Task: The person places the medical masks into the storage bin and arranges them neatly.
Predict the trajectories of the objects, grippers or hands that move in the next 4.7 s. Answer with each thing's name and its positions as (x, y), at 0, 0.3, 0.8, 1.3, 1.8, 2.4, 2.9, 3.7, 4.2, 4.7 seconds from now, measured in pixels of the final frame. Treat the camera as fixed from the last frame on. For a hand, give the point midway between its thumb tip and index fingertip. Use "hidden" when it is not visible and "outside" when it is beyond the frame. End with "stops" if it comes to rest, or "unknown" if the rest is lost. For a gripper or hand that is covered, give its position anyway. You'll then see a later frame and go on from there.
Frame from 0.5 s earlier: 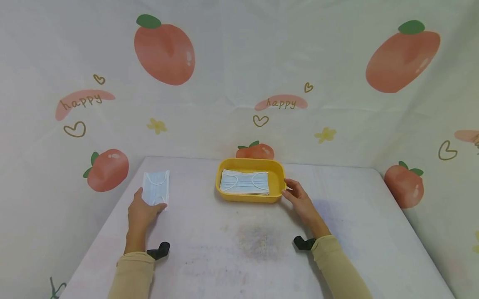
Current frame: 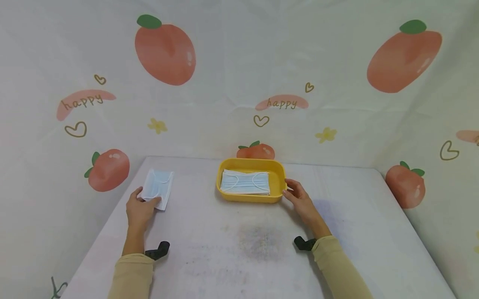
light blue medical mask: (158, 189) (164, 189) (173, 184) (183, 173) (200, 167) (220, 166) (234, 168) (247, 176) (248, 178) hidden
left hand: (145, 195) (151, 198) (154, 193) (161, 180) (175, 170) (195, 165) (211, 164) (227, 168) (227, 170) unknown

